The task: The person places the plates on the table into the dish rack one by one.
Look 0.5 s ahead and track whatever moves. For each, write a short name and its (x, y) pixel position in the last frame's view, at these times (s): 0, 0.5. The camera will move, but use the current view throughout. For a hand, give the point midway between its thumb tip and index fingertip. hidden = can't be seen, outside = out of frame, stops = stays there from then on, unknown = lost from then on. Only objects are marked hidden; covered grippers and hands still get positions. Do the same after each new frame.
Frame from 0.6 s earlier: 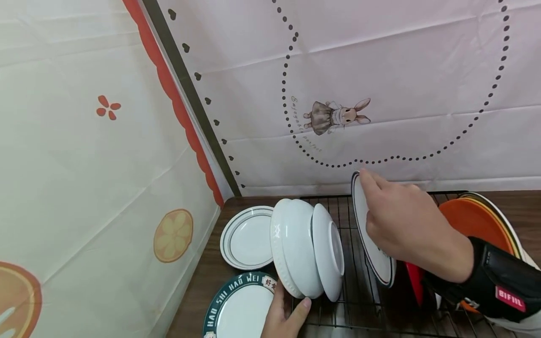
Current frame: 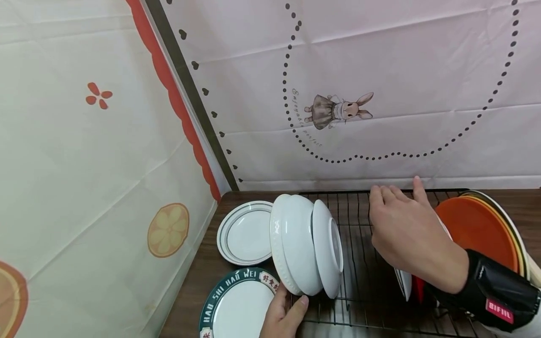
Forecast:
right hand: (363, 204) (370, 213)

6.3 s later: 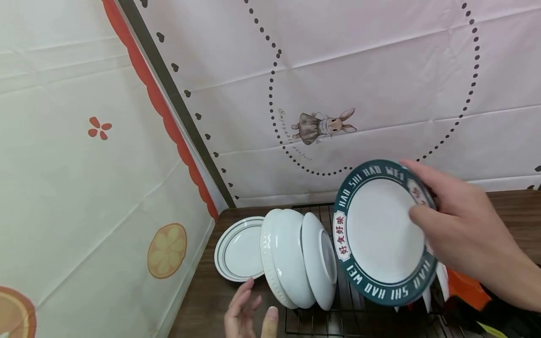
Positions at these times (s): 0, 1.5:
plate with lettered teal rim: (385, 232) (380, 266)
left hand: (253, 291) (282, 299)
right hand: (390, 181) (349, 224)

